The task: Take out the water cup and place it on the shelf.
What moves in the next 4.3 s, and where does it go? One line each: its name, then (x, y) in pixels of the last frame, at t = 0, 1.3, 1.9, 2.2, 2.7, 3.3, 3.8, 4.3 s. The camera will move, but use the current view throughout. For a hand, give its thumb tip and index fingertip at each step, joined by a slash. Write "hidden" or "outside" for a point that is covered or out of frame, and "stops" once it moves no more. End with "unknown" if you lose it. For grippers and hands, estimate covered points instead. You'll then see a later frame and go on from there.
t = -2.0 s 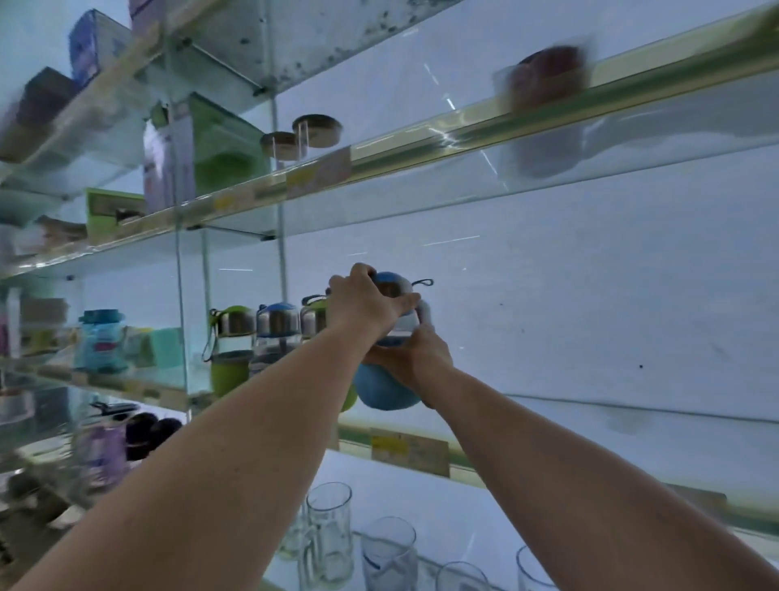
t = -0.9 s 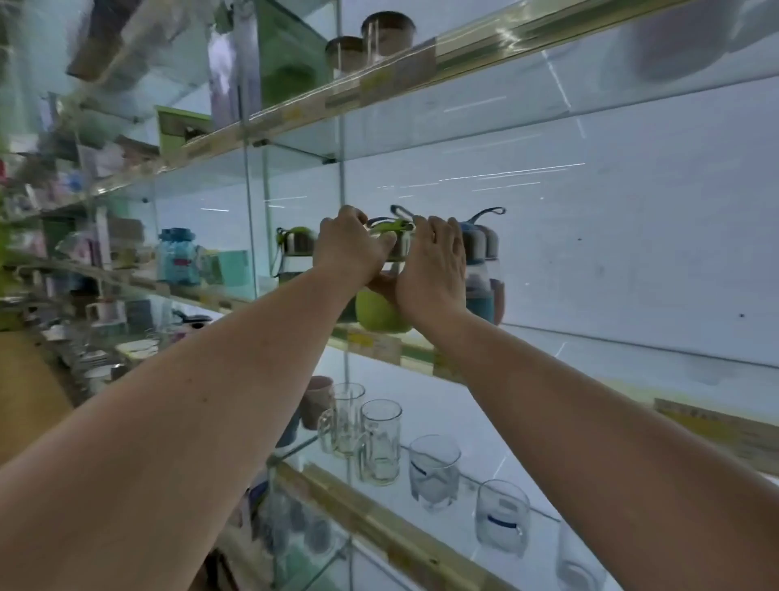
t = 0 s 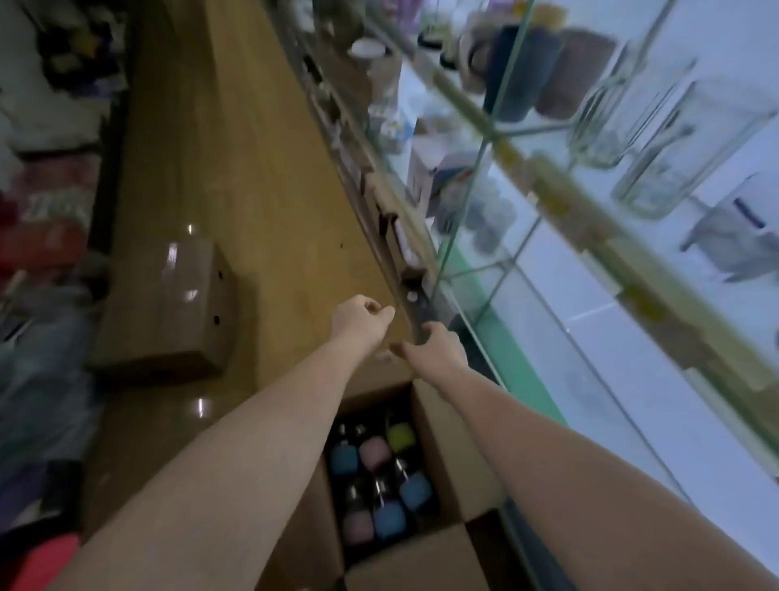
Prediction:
glass bottle with green sleeve: (399, 433) (398, 430) (394, 424) (386, 401) (341, 240) hidden hidden hidden
left hand: (392, 302)/(381, 308) (398, 417)/(385, 417) (400, 413)/(378, 411) (403, 396)/(371, 381) (381, 222)/(317, 185) unknown
right hand: (389, 340)/(423, 322) (391, 444)/(412, 428) (389, 438)/(407, 421) (380, 420)/(404, 397) (318, 266)/(376, 227) unknown

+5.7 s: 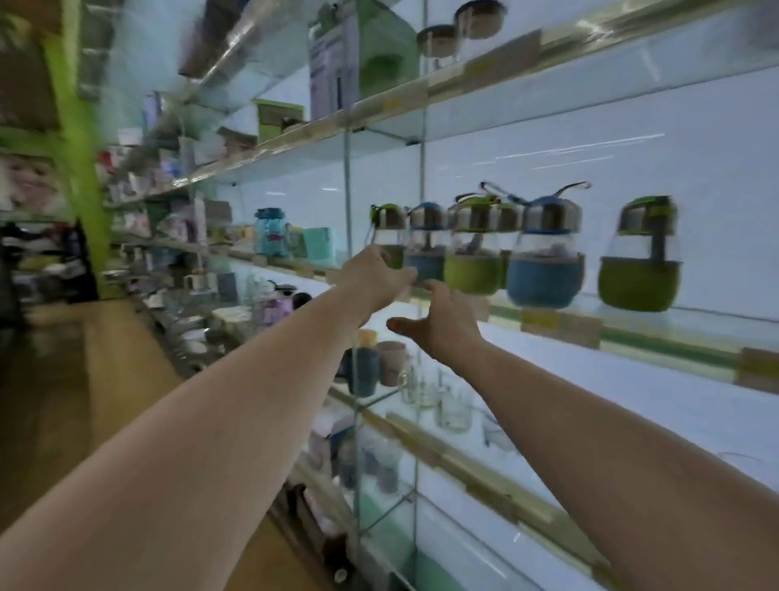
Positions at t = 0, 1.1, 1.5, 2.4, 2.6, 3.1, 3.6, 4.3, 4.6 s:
glass bottle with pink sleeve: outside outside outside outside outside outside (246, 434) (370, 217) (549, 216)
left hand: (417, 265)/(389, 259) outside outside outside outside outside (271, 397)/(220, 397) (434, 166)/(359, 178) (596, 167)/(517, 168)
right hand: (388, 315)/(425, 279) outside outside outside outside outside (216, 483)/(253, 427) (354, 244)/(368, 225) (563, 213)/(556, 216)

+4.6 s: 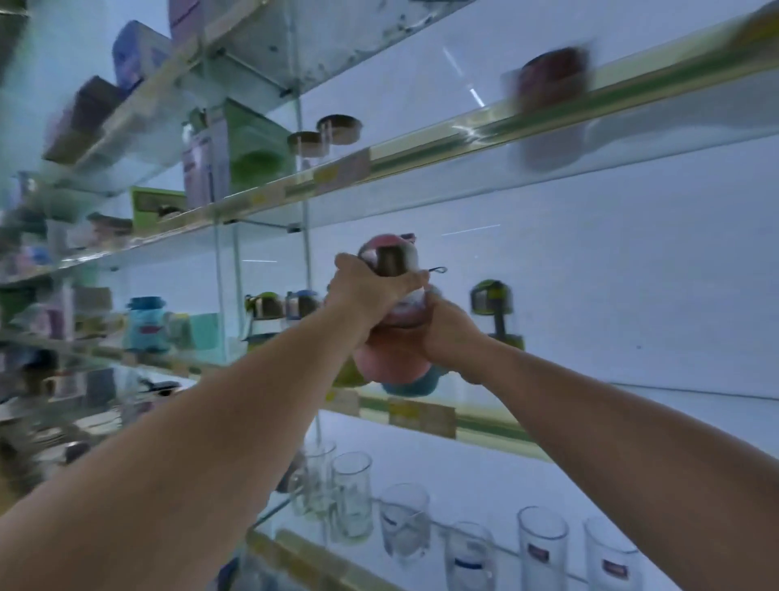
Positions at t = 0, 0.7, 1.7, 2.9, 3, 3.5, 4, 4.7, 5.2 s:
glass bottle with pink sleeve: (392, 311) (471, 344) (493, 325) stops
glass bottle with blue sleeve: outside outside outside outside outside outside outside outside (130, 528)
left hand: (423, 265)/(364, 264) (498, 311)/(463, 320) (178, 445)/(184, 450) outside outside outside outside outside (170, 463)/(86, 468)
right hand: (408, 305)/(407, 305) (454, 355)/(493, 323) (186, 485)/(224, 477) outside outside outside outside outside (78, 589)/(169, 489)

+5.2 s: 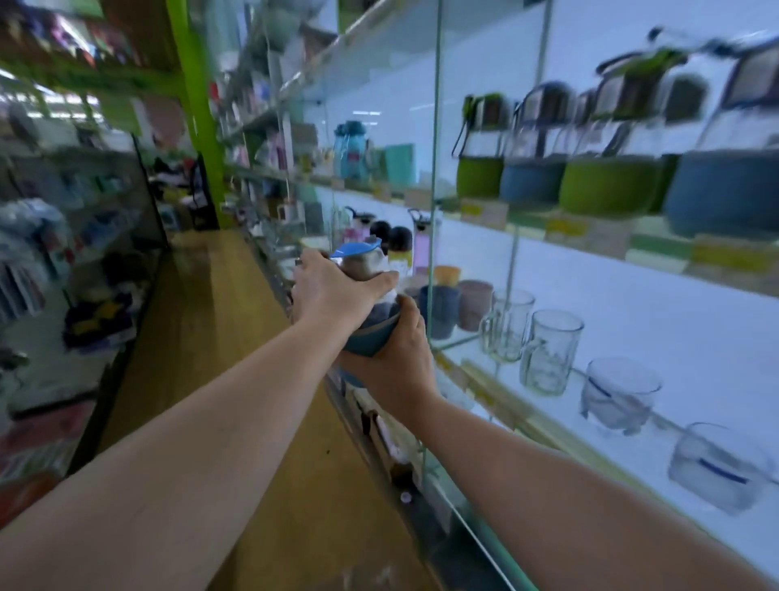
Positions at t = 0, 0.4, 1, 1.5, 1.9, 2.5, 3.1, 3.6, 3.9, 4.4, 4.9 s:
glass bottle with blue sleeve: (365, 311) (456, 182) outside outside outside outside outside stops
left hand: (396, 264)/(327, 253) (531, 86)/(425, 94) unknown
right hand: (332, 345)/(391, 289) (418, 217)/(508, 145) outside outside outside outside outside (405, 481)/(414, 504) outside outside outside

